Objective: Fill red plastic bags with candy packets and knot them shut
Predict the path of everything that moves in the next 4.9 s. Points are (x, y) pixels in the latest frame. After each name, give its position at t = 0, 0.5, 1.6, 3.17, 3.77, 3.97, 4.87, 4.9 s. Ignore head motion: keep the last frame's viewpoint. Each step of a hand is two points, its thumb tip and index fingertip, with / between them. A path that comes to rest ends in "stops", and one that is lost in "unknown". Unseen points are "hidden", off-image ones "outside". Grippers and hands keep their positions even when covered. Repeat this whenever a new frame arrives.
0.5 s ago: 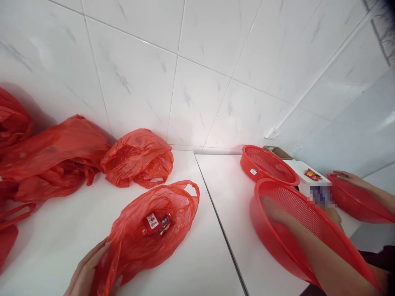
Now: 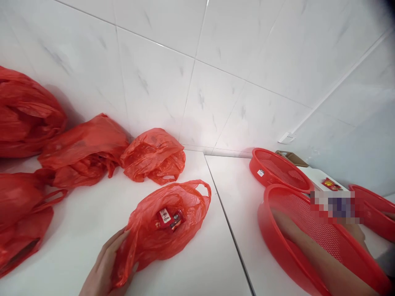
red plastic bag: (164, 226) (163, 228) (161, 225) (135, 215) (152, 225) (148, 219) (147, 231) (148, 230)
red plastic basket: (321, 243) (321, 243) (320, 253) (270, 205) stops
handful of candy packets: hidden (279, 213) (168, 214) hidden (155, 217) hidden hidden hidden
left hand: (132, 261)/(130, 234) (125, 264)/(128, 235) (130, 263)/(129, 234) (56, 175)/(65, 177) (109, 280)/(111, 208) (138, 217)/(144, 203) (135, 210)/(143, 204) (135, 208)/(142, 205)

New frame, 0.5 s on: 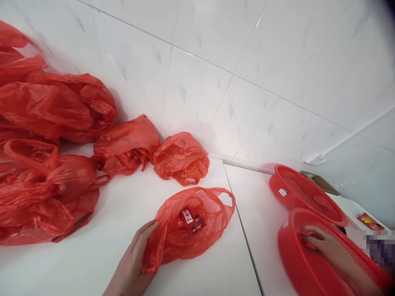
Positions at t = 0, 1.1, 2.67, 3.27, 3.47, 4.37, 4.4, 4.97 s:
red plastic bag: (188, 226) (186, 223) (189, 209) (185, 222) (182, 215) (177, 226) (177, 225) (173, 230)
red plastic basket: (330, 259) (358, 295) (294, 228) stops
handful of candy packets: (307, 239) (192, 214) hidden (182, 214) hidden hidden hidden hidden
left hand: (154, 251)/(159, 225) (158, 251)/(159, 225) (153, 166)/(153, 168) (152, 261)/(152, 198) (175, 210)/(177, 200) (169, 204)/(174, 200) (168, 202)/(172, 201) (168, 203)/(169, 211)
right hand: (307, 230)/(305, 232) outside/(311, 281) (276, 185)/(266, 187) (207, 237)/(223, 194) (200, 214)/(197, 203) (193, 205)/(188, 204) (196, 204)/(190, 204) (189, 207)/(180, 201)

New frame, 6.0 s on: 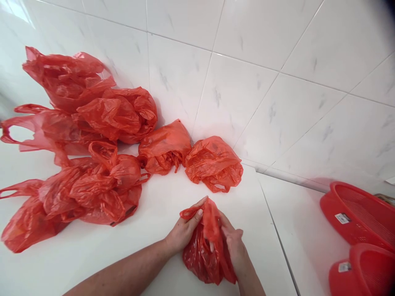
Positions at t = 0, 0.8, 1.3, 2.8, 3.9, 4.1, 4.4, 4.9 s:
red plastic bag: (207, 247) (204, 254) (213, 254) (167, 187) hidden hidden hidden hidden
red plastic bag: (214, 164) (214, 164) (214, 164) (214, 164) (214, 164) (214, 164) (222, 175) (212, 175)
left hand: (203, 211)/(207, 199) (214, 228)/(220, 225) (213, 239)/(225, 227) (166, 185)/(168, 183) (215, 201)/(220, 185) (215, 197)/(216, 184) (217, 204)/(214, 207) (213, 189)/(212, 178)
right hand: (236, 225)/(206, 218) (213, 225)/(212, 222) (229, 217)/(230, 215) (221, 214)/(221, 208) (221, 213)/(217, 209) (222, 213)/(218, 210) (227, 213)/(234, 199) (225, 214)/(224, 221)

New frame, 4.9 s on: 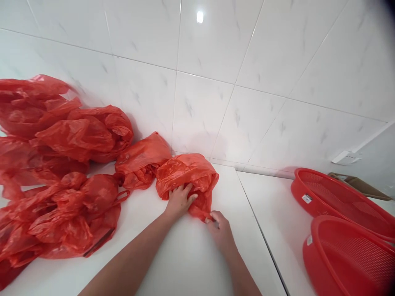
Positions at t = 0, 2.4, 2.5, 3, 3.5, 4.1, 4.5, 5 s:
red plastic bag: (190, 181) (240, 243) (238, 240) (217, 219) (233, 227) (222, 237) (217, 240) (208, 228)
small red plastic scrap: hidden hidden hidden hidden hidden (284, 226) (237, 194) (250, 211)
left hand: (195, 194)/(193, 184) (212, 218)/(214, 215) (204, 213)/(204, 217) (207, 235)/(207, 233) (210, 247)/(204, 209) (185, 213)/(188, 205) (207, 263)/(207, 228) (177, 214)/(178, 209)
right hand: (208, 217)/(208, 223) (258, 289)/(258, 288) (256, 288)/(257, 283) (206, 246)/(216, 223) (243, 245)/(241, 236) (280, 233)/(282, 230) (246, 210)/(248, 204) (215, 246)/(215, 222)

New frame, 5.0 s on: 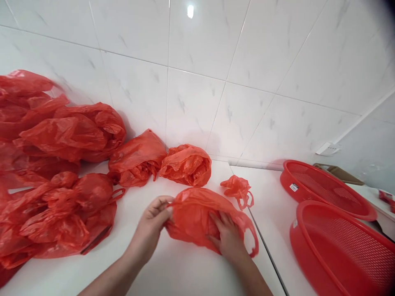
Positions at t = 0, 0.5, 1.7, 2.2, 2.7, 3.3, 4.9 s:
red plastic bag: (204, 218) (192, 225) (196, 223) stops
red plastic basket: (327, 190) (327, 190) (326, 186) (324, 186) (304, 171) (304, 158) (265, 178)
handful of candy packets: hidden hidden hidden hidden hidden (300, 174) (269, 189)
left hand: (173, 206)/(174, 202) (191, 248)/(203, 255) (165, 201)/(164, 195) (167, 202)/(166, 195) (167, 203)/(166, 196) stops
right hand: (210, 235)/(211, 214) (205, 261)/(200, 231) (295, 167)/(291, 167) (316, 177)/(311, 179) (313, 171)/(309, 173) (312, 190)/(316, 197) unknown

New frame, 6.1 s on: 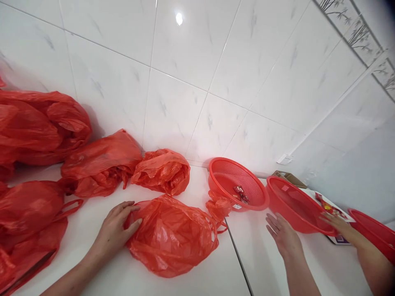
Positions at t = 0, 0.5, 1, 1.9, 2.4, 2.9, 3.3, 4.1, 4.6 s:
red plastic bag: (173, 234) (172, 235) (173, 252) (163, 258) (167, 256) (170, 257) (161, 260) (170, 258) (170, 259)
red plastic basket: (238, 185) (245, 192) (271, 234) stops
handful of candy packets: (241, 194) (247, 205) (271, 251) hidden hidden (254, 214) (164, 258) (165, 251) (165, 251)
right hand: (276, 215)/(275, 212) (253, 221)/(254, 218) (300, 261)/(298, 259) unknown

